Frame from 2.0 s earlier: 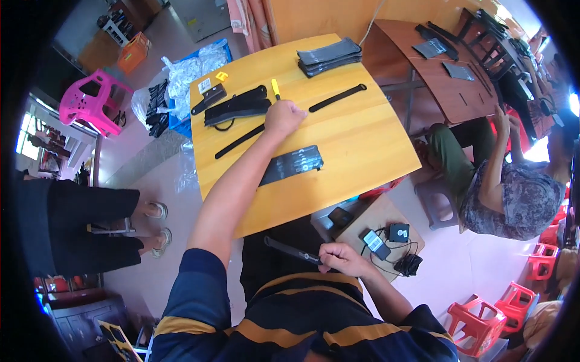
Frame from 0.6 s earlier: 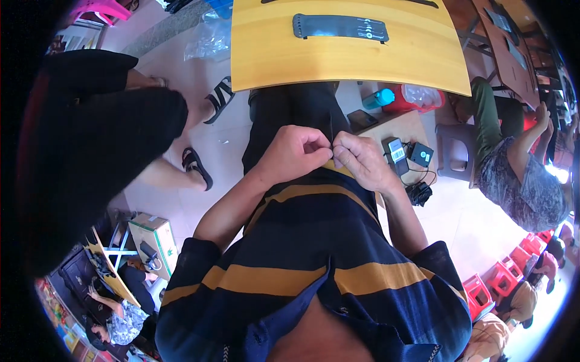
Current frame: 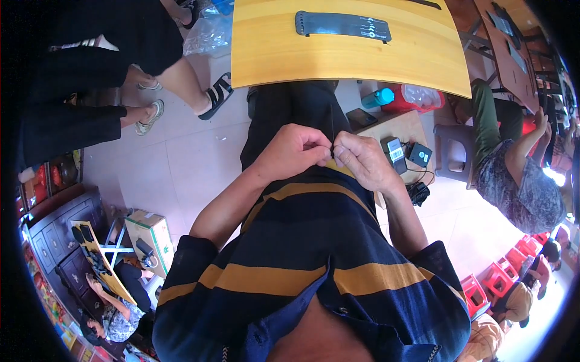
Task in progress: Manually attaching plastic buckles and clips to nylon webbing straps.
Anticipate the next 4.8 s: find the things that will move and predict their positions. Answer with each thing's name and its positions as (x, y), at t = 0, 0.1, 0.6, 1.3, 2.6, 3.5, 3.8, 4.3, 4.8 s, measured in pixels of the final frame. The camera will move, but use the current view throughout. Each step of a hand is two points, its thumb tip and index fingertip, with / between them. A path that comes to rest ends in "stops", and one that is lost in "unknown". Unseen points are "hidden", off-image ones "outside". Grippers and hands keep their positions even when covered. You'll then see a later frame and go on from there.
black hook-and-loop strap with logo: (333, 132) (333, 132) (333, 132) (330, 132) hidden hidden hidden (300, 134) (300, 132)
left hand: (326, 153)/(329, 154) (327, 154)/(329, 155) (326, 152)/(328, 152) (324, 155)/(327, 154) (327, 151)/(329, 150) (328, 152)/(325, 152) (329, 154)/(326, 154) (316, 158)/(314, 158) (317, 158)/(316, 160)
right hand: (338, 147)/(342, 155) (337, 147)/(342, 154) (337, 147)/(342, 153) (335, 148)/(340, 154) (336, 147)/(341, 152) (331, 144)/(337, 151) (333, 146)/(336, 152) (320, 157)/(323, 158) (322, 156)/(325, 158)

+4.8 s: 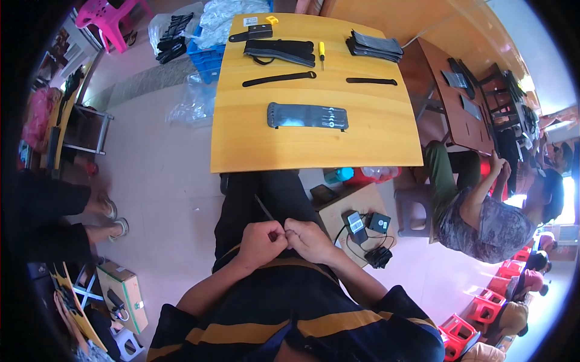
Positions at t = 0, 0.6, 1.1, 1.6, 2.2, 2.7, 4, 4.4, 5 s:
black hook-and-loop strap with logo: (267, 213) hidden hidden (263, 204) (266, 204) (266, 202) (257, 201) (272, 231) (340, 196)
left hand: (283, 235)/(281, 237) (292, 233)/(289, 231) (285, 232)/(283, 234) (275, 231)/(273, 231) (273, 234)/(272, 234) (273, 231)/(273, 230) (274, 228)/(273, 230) (255, 225)/(253, 224) (133, 236)/(133, 241)
right hand: (287, 234)/(290, 236) (295, 231)/(284, 231) (292, 227)/(292, 234) (281, 224)/(282, 228) (280, 229)/(282, 232) (281, 227)/(282, 230) (276, 222)/(280, 233) (275, 227)/(282, 236) (386, 209)/(387, 214)

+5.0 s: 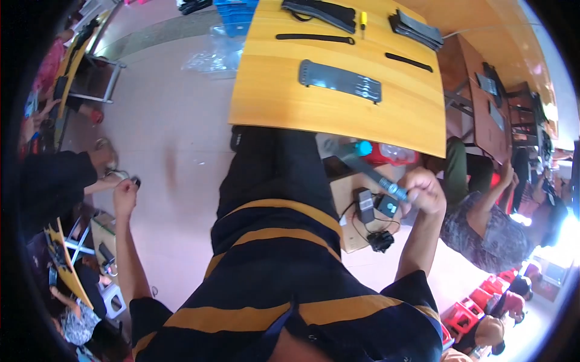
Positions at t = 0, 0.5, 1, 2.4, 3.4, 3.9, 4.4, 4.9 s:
black hook-and-loop strap with logo: (370, 172) (429, 118) stops
black hook-and-loop strap with logo: (132, 180) (174, 160) (187, 153) (325, 140) (342, 99) stops
left hand: (133, 185)/(133, 190) (154, 171)/(154, 175) (163, 169)/(164, 173) (267, 147)/(275, 145) (299, 89)/(298, 85) stops
right hand: (413, 196)/(410, 201) (444, 143)/(440, 150) (440, 147)/(441, 153) (367, 130)/(347, 114) (383, 109)/(383, 117) stops

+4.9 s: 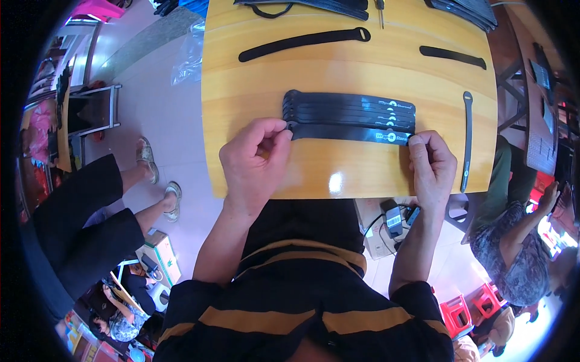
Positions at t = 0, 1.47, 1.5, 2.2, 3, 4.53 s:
right hand: (414, 138)/(413, 148) (410, 137)/(411, 146) (410, 137)/(411, 146) (412, 134)/(414, 145) (412, 133)/(413, 144) (355, 178)/(396, 134)

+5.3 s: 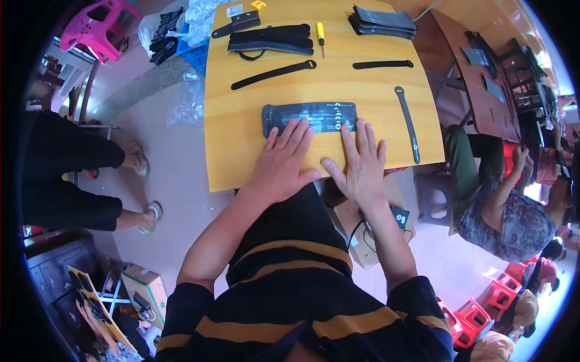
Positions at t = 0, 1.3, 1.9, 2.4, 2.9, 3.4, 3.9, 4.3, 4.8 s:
black hook-and-loop strap with logo: (274, 72) (274, 72) (274, 72) (274, 72) (274, 72) (274, 72) (249, 82) (253, 78) (253, 93)
left hand: (316, 172)/(310, 129) (327, 156)/(323, 121) (330, 152)/(325, 117) (331, 150)/(326, 114) unknown

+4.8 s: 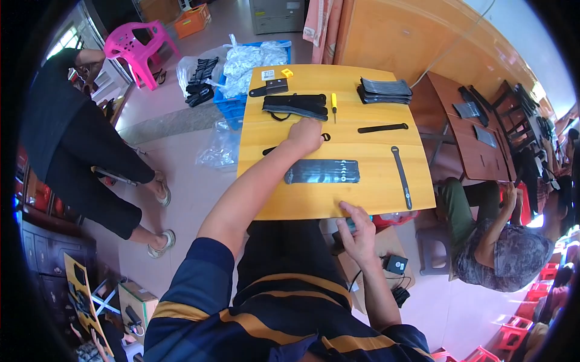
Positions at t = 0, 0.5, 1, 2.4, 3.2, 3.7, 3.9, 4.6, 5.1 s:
black hook-and-loop strap with logo: (275, 148) (287, 141) hidden (304, 226) (316, 191) (318, 184) stops
left hand: (318, 138)/(316, 134) (322, 136)/(320, 135) (359, 146)/(359, 144) (290, 227)/(291, 222) (284, 198)/(285, 192) (286, 193)/(288, 187) stops
right hand: (340, 222)/(343, 205) (344, 218)/(343, 205) (349, 191)/(363, 168) (314, 229)/(317, 241) (354, 195)/(354, 196) (356, 186)/(357, 188) stops

